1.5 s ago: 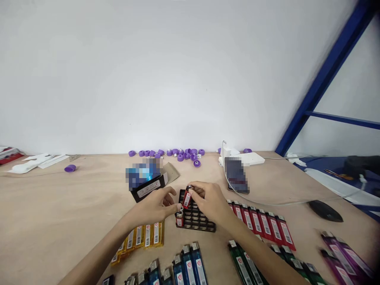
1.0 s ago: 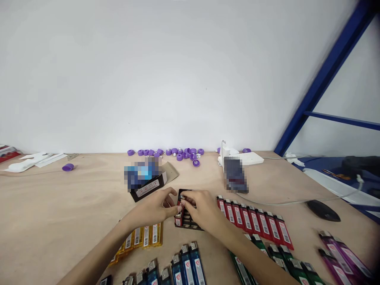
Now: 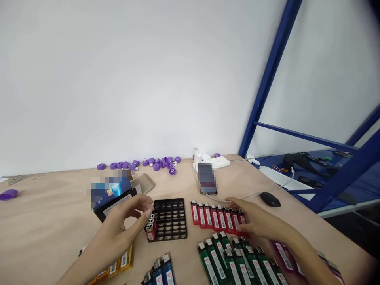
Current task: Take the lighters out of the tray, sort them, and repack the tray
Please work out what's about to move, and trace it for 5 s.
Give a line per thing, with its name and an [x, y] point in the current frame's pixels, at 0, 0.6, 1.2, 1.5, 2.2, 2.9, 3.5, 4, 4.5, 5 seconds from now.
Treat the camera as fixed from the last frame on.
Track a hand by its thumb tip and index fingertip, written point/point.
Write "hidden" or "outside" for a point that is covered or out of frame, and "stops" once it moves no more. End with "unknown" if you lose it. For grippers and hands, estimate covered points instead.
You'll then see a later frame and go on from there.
red lighter: [243, 219] [243, 219] [244, 217] [247, 210] [187, 240] [182, 242] [183, 253] [183, 251] [174, 234] [163, 206]
red lighter: [236, 221] [236, 221] [237, 220] [236, 211] [167, 261] [169, 255] [170, 262] [170, 261] [163, 247] [139, 208]
left hand: [153, 207]/[153, 208] [155, 211]/[153, 213] [155, 208]/[152, 215] [155, 216]/[153, 225] [181, 258]/[194, 249] [180, 261]/[194, 254] [179, 269]/[199, 261] [183, 267]/[195, 260] [177, 246]/[184, 249] [152, 205]/[147, 214]
right hand: [241, 226]/[227, 199] [243, 228]/[226, 205] [242, 221]/[231, 210] [237, 206]/[234, 203] [172, 237]/[160, 222] [168, 237]/[158, 226] [174, 241]/[156, 236] [176, 243]/[155, 237] [172, 228]/[160, 220] [166, 199]/[165, 204]

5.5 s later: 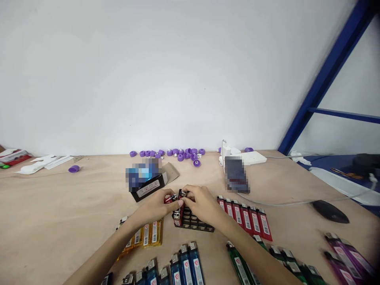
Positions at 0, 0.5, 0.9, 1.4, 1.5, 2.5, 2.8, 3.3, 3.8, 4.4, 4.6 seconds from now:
red lighter: [170, 199] [169, 196] [165, 186] [174, 196] [178, 202] [181, 199] [180, 201] [178, 206] stops
left hand: [184, 201]/[178, 204] [184, 198]/[181, 198] [172, 183]/[174, 186] [184, 192]/[188, 199] [188, 197]/[193, 204] [184, 194]/[185, 198] [184, 195]/[187, 200] [183, 194]/[184, 203] [177, 186]/[179, 183] [175, 188]/[179, 186] [176, 188]/[179, 186]
right hand: [186, 199]/[181, 200] [185, 201]/[177, 197] [184, 204]/[181, 204] [182, 187]/[179, 189] [179, 192]/[179, 195] [187, 191]/[181, 191] [185, 195]/[180, 195] [189, 204]/[178, 190] [250, 203]/[239, 186] [267, 236]/[247, 201] [262, 230]/[248, 200]

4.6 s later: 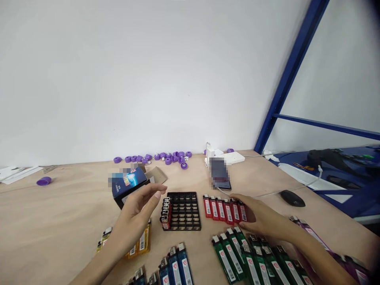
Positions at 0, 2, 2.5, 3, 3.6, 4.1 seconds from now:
red lighter: [243, 211] [187, 237] [185, 237] [193, 209] [169, 194] [167, 201]
red lighter: [236, 211] hidden hidden hidden [155, 190] [154, 191]
right hand: [242, 221]/[230, 195] [187, 222]/[174, 219] [182, 227]/[172, 221] [194, 196]/[187, 191] [170, 190]/[166, 187] [171, 197]/[163, 199]

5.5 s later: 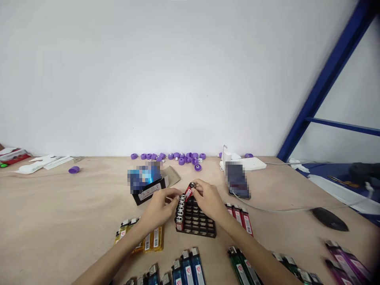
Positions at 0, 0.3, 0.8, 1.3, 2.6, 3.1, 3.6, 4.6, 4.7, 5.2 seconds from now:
red lighter: [188, 192] [184, 199] [182, 202] stops
red lighter: [238, 217] [238, 217] [238, 217] [238, 217] [214, 270] [220, 284] [212, 274] [185, 192] [184, 192] [184, 196]
red lighter: [247, 222] [247, 222] [247, 222] [248, 223] [227, 265] [237, 279] [230, 270] [191, 192] stops
left hand: [179, 196]/[185, 197] [179, 198]/[186, 198] [179, 197]/[180, 202] [191, 211]/[192, 222] unknown
right hand: [192, 188]/[188, 190] [189, 194]/[182, 194] [194, 197]/[185, 182] [245, 226]/[232, 196] [222, 257]/[212, 247] [216, 264]/[205, 258] [214, 267]/[209, 254] [185, 185]/[184, 185] [185, 187]/[183, 186] [187, 192]/[183, 193]

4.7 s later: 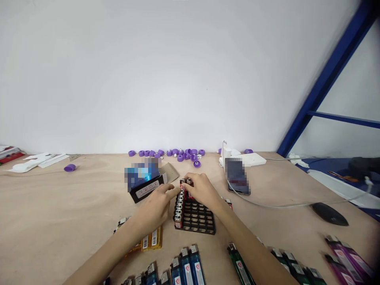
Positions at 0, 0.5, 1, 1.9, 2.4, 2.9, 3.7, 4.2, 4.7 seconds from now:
red lighter: [189, 188] [189, 189] [189, 185] [183, 191] stops
red lighter: [223, 211] [223, 211] [223, 211] [223, 211] [223, 211] [223, 211] [201, 258] [208, 264] [204, 262]
red lighter: [229, 205] [229, 205] [229, 205] [229, 205] [229, 205] [230, 213] [215, 259] [224, 270] [220, 271]
left hand: [166, 199]/[184, 188] [168, 199]/[184, 189] [172, 200]/[185, 185] [171, 203]/[183, 185] [171, 203]/[181, 183] [178, 205]/[189, 188] [224, 254]/[230, 254] [232, 269]/[236, 266] [240, 281]/[243, 280]
right hand: [184, 184]/[181, 183] [186, 189]/[181, 190] [185, 177]/[185, 180] [193, 196]/[181, 171] [199, 179]/[192, 157] [231, 227]/[219, 190] outside/[198, 219] [208, 248]/[200, 229] [204, 257]/[201, 254]

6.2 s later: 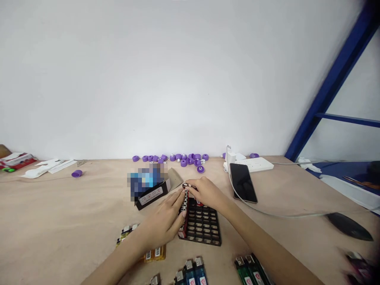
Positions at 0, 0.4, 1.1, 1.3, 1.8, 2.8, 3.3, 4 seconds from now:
red lighter: [195, 192] [195, 195] [217, 226] [234, 264] [247, 226] [251, 231] [246, 231] [246, 231]
left hand: [185, 211]/[189, 190] [185, 211]/[188, 191] [185, 209]/[186, 190] [182, 213]/[189, 193] [158, 228]/[162, 212] [159, 263]/[168, 214] stops
right hand: [187, 186]/[188, 192] [189, 192]/[192, 190] [204, 202]/[200, 203] [212, 219]/[208, 221] [243, 214]/[242, 211] [239, 223]/[239, 220] [229, 244]/[220, 235] [223, 257]/[211, 236]

